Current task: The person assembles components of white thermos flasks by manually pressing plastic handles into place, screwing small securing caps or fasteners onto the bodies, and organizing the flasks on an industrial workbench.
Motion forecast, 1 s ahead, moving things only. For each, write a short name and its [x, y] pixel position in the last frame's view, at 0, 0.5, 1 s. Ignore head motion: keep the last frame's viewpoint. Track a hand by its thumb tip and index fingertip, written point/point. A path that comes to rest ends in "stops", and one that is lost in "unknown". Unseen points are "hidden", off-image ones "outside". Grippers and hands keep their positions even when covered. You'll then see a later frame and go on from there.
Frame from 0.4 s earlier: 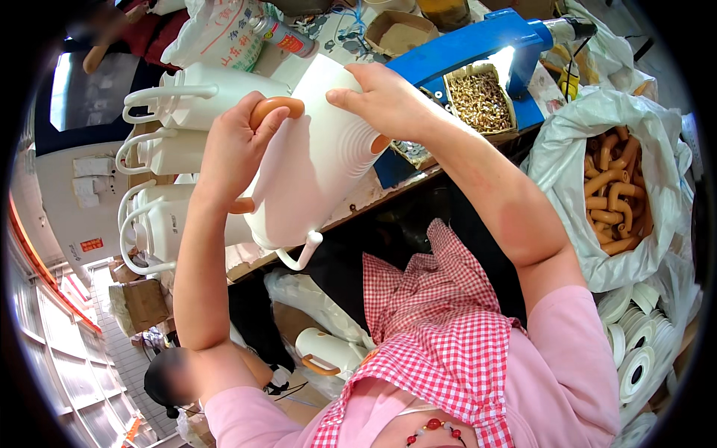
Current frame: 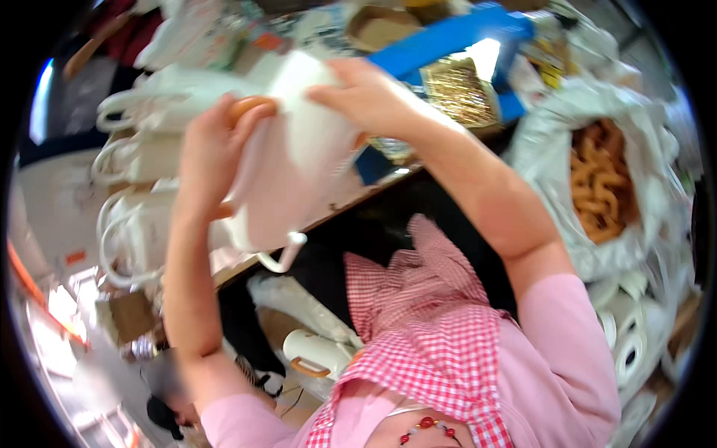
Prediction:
white thermos flask body with orange handle: [294, 155] [269, 231] [389, 309]
left hand: [257, 110]/[248, 112] [209, 212]/[211, 199] [390, 345]/[376, 325]
right hand: [304, 97]/[308, 89] [605, 184]/[621, 174] [633, 339]/[642, 344]

